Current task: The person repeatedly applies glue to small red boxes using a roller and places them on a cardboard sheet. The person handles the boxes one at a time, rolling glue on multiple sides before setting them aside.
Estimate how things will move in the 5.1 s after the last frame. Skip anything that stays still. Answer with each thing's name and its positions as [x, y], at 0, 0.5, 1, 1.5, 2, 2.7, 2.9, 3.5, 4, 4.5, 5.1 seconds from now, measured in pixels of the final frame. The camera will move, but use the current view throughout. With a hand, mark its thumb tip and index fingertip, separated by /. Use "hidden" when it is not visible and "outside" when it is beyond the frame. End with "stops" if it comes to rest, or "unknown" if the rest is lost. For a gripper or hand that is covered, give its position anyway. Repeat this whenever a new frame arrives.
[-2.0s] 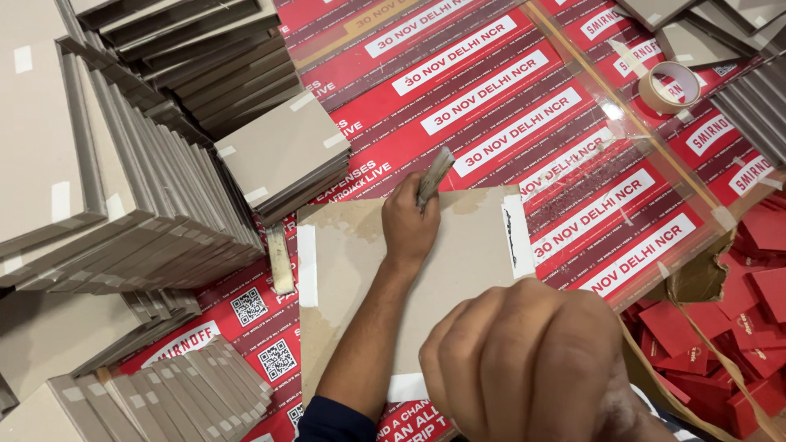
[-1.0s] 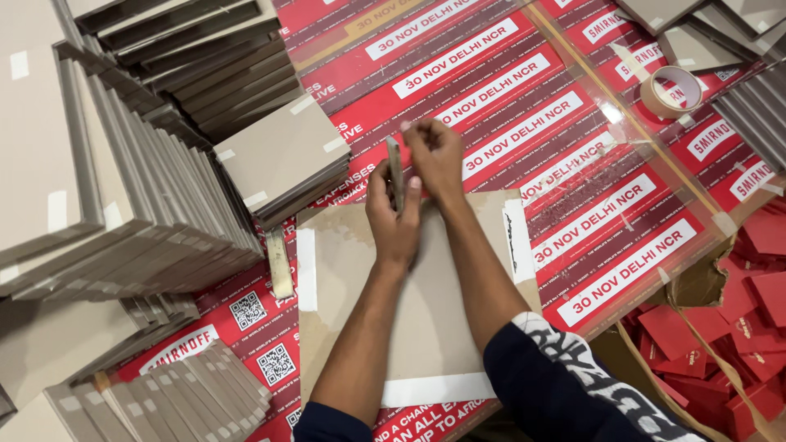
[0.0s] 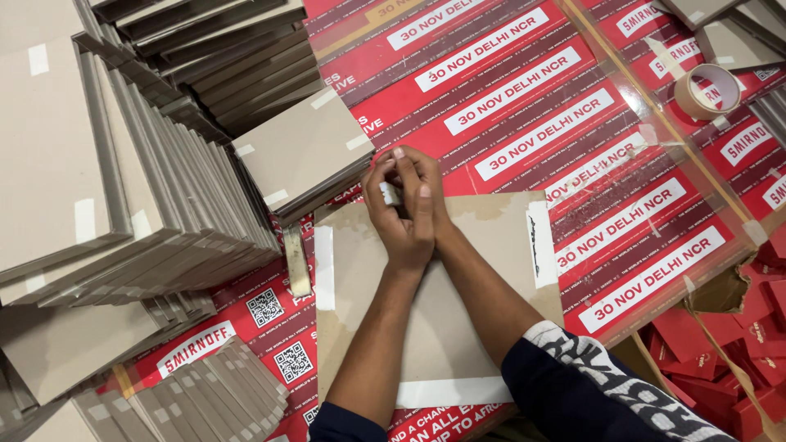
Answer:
flat gray stick tool: [389, 194] [414, 199] [407, 204] [388, 211] [428, 186] [452, 199] [435, 193] [511, 242] [455, 332] [460, 434] [536, 322]
small flat red box: hidden hidden hidden hidden [581, 38] [572, 35] [565, 89] [467, 347] [516, 358] [506, 353] [500, 355]
left hand: [421, 191]/[390, 162] [432, 213]/[403, 150] [418, 214]/[407, 149] [401, 208]/[374, 162] [431, 188]/[426, 168] [452, 201]/[443, 179] [434, 197]/[428, 172] [506, 254]/[505, 239] [440, 340]/[465, 324] outside/[481, 429] [537, 346]/[534, 323]
right hand: [396, 151]/[379, 169] [421, 161]/[383, 143] [411, 177]/[368, 142] [389, 179]/[353, 152] [513, 90]/[525, 83] [600, 31]/[612, 40] [604, 88]/[611, 75] [482, 321]/[482, 290] [521, 326]/[527, 318] [521, 324]/[523, 315] [533, 336]/[513, 316]

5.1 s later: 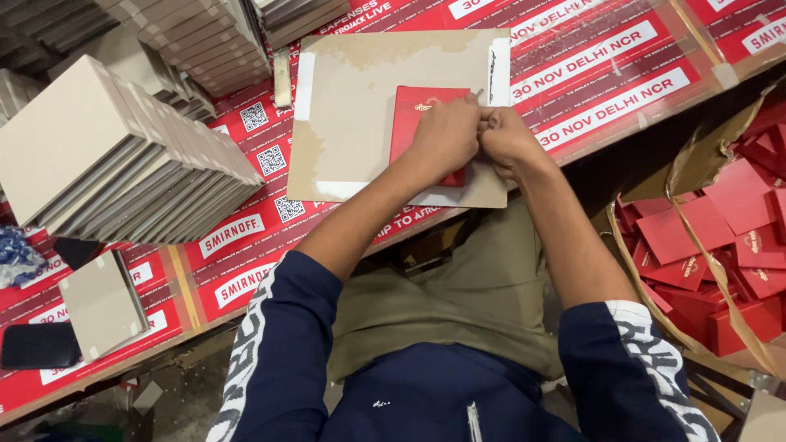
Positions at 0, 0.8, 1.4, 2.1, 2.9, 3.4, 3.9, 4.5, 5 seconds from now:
flat gray stick tool: [464, 106] [436, 173] [375, 109] [377, 99] [432, 58] [440, 59] [404, 45] [415, 135] [438, 127]
small flat red box: [430, 135] [426, 131] [436, 99] [422, 103] [432, 94] [430, 93] [426, 105] [410, 144] [412, 141]
left hand: [463, 129]/[464, 109] [433, 180]/[449, 172] [374, 128]/[375, 106] [369, 114]/[379, 102] [429, 76]/[446, 66] [436, 69]/[445, 67] [404, 51]/[397, 52] [411, 140]/[416, 131] [433, 139]/[450, 131]
right hand: [467, 133]/[453, 117] [462, 105]/[453, 109] [458, 108]/[461, 102] [424, 161]/[449, 127] [448, 148]/[455, 134] [454, 145]/[455, 131] [452, 137]/[474, 116] [465, 139]/[462, 113] [429, 194]/[436, 181]

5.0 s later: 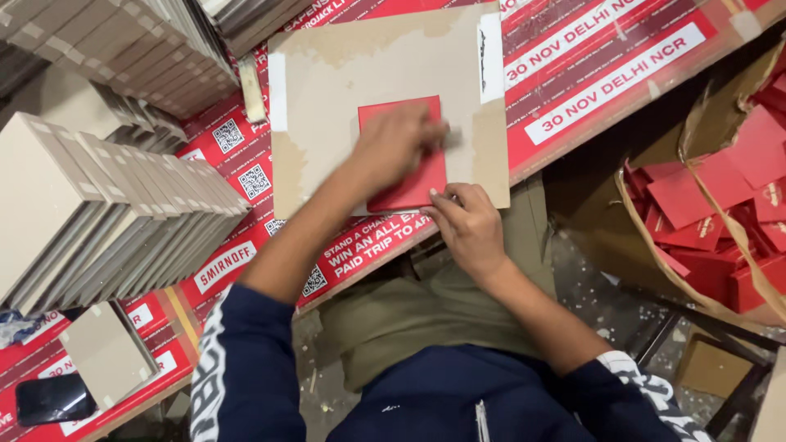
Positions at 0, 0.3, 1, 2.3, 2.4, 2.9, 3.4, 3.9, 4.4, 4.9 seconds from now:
flat gray stick tool: [430, 133] [421, 74] [402, 147] [356, 53] [352, 62] [346, 159] [362, 50] [351, 185] [372, 141] [361, 132]
small flat red box: [403, 153] [395, 95] [392, 98] [416, 114] [419, 110] [418, 108] [418, 112] [419, 107] [411, 96] [409, 95]
left hand: [426, 146]/[444, 136] [410, 84]/[419, 70] [418, 159]/[428, 143] [371, 56]/[374, 49] [370, 63]/[376, 50] [369, 174]/[381, 164] [382, 62]/[393, 50] [360, 186]/[370, 177] [383, 158]/[388, 138] [354, 144]/[365, 126]
right hand: [429, 209]/[435, 195] [434, 187]/[447, 163] [436, 153]/[461, 136] [437, 118]/[443, 108] [441, 111]/[447, 104] [441, 109]/[446, 104] [440, 108]/[445, 104] [440, 106]/[445, 102] [430, 108]/[434, 107] [429, 109]/[429, 102]

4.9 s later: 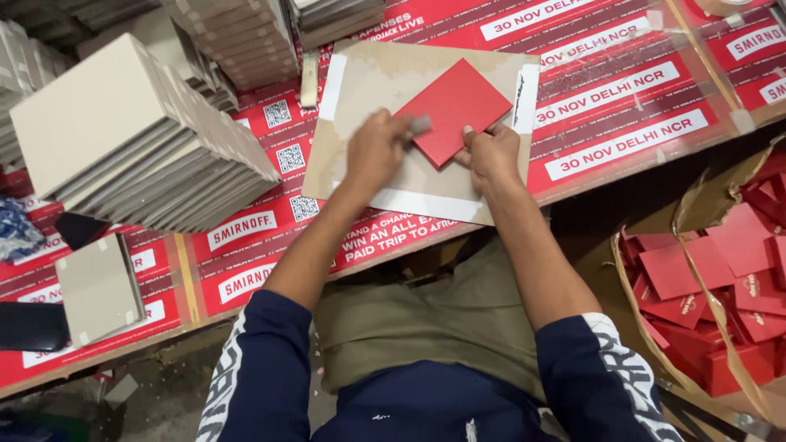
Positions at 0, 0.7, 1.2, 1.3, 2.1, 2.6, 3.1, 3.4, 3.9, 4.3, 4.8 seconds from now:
flat gray stick tool: [407, 129] [415, 45] [472, 213] [511, 142] [448, 103] [473, 155] [470, 148] [400, 93] [463, 142] [445, 100] [433, 79]
small flat red box: [452, 112] [452, 101] [477, 85] [482, 83] [452, 123] [450, 131] [447, 131] [451, 135] [440, 129] stops
left hand: [398, 138]/[411, 124] [391, 70]/[422, 27] [480, 184]/[520, 155] [481, 167]/[526, 131] [459, 139]/[457, 110] [462, 157]/[488, 129] [440, 142]/[469, 114] [417, 67]/[424, 69] [471, 166]/[468, 121] [437, 114]/[452, 83] [426, 97]/[436, 81]
right hand: [468, 126]/[468, 121] [463, 154]/[460, 146] [473, 140]/[477, 150] [476, 138]/[479, 138] [454, 186]/[482, 166] [454, 172]/[460, 171] [451, 166]/[460, 148] [450, 168]/[465, 141] [444, 200]/[465, 137] [448, 161]/[455, 143] [447, 165]/[451, 133]

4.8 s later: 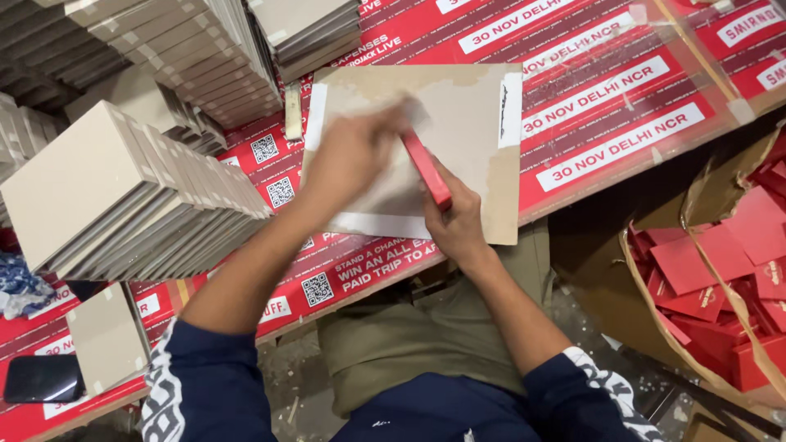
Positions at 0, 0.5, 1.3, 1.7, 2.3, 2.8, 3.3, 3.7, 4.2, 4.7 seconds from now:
flat gray stick tool: [403, 115] [347, 123] [382, 82] [387, 65] [380, 48] [378, 46] [379, 78] [385, 61] [387, 59] [375, 57]
small flat red box: [422, 162] [633, 204] hidden hidden hidden hidden hidden hidden hidden hidden
left hand: [397, 135]/[407, 116] [345, 139]/[352, 105] [374, 99]/[373, 63] [389, 77]/[379, 39] [380, 67]/[377, 46] [377, 63]/[375, 45] [390, 71]/[385, 57] [406, 76]/[406, 72] [407, 75]/[407, 70] [398, 71]/[397, 65]
right hand: [430, 193]/[430, 162] [635, 219]/[644, 193] [414, 71]/[415, 56] [410, 28]/[412, 25] [404, 32]/[412, 31] [399, 30]/[403, 24] [396, 17]/[402, 15] [410, 31]/[413, 28] [410, 30]/[414, 31] [410, 20]/[412, 19]

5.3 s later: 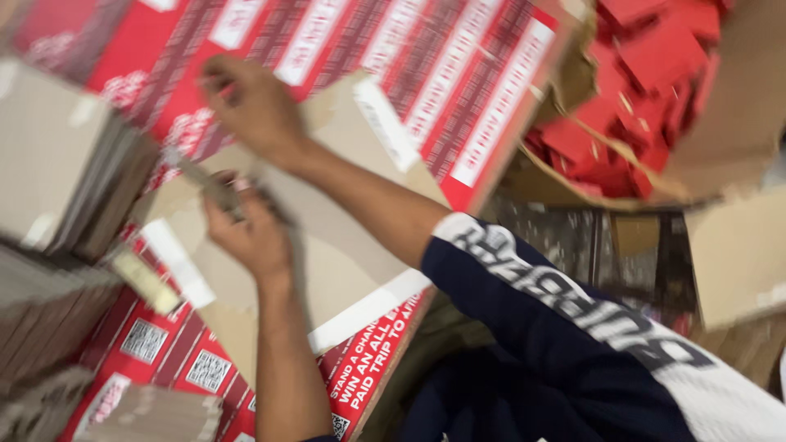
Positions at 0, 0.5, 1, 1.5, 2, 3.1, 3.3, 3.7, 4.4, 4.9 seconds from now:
flat gray stick tool: [206, 185] [201, 184] [203, 175] [167, 212] [267, 206] [361, 347] [271, 269] [377, 202] [352, 275] [307, 231]
small flat red box: hidden hidden outside [316, 221] [327, 208] [334, 218] [328, 238] [326, 243] [329, 239] [333, 234]
left hand: [242, 183]/[239, 178] [214, 186]/[215, 179] [214, 188]/[197, 172] [189, 207]/[198, 196] [272, 223]/[241, 194] [359, 349]/[366, 327] [286, 294]/[277, 273] [380, 222]/[370, 210] [377, 279]/[378, 263] [331, 230]/[339, 207]
right hand: [202, 82]/[207, 72] outside outside [370, 203]/[285, 171] [353, 199]/[345, 192] [353, 190]/[352, 197] [351, 210]/[345, 215] [370, 225]/[347, 220] [383, 141]/[340, 217] [381, 139]/[334, 208]

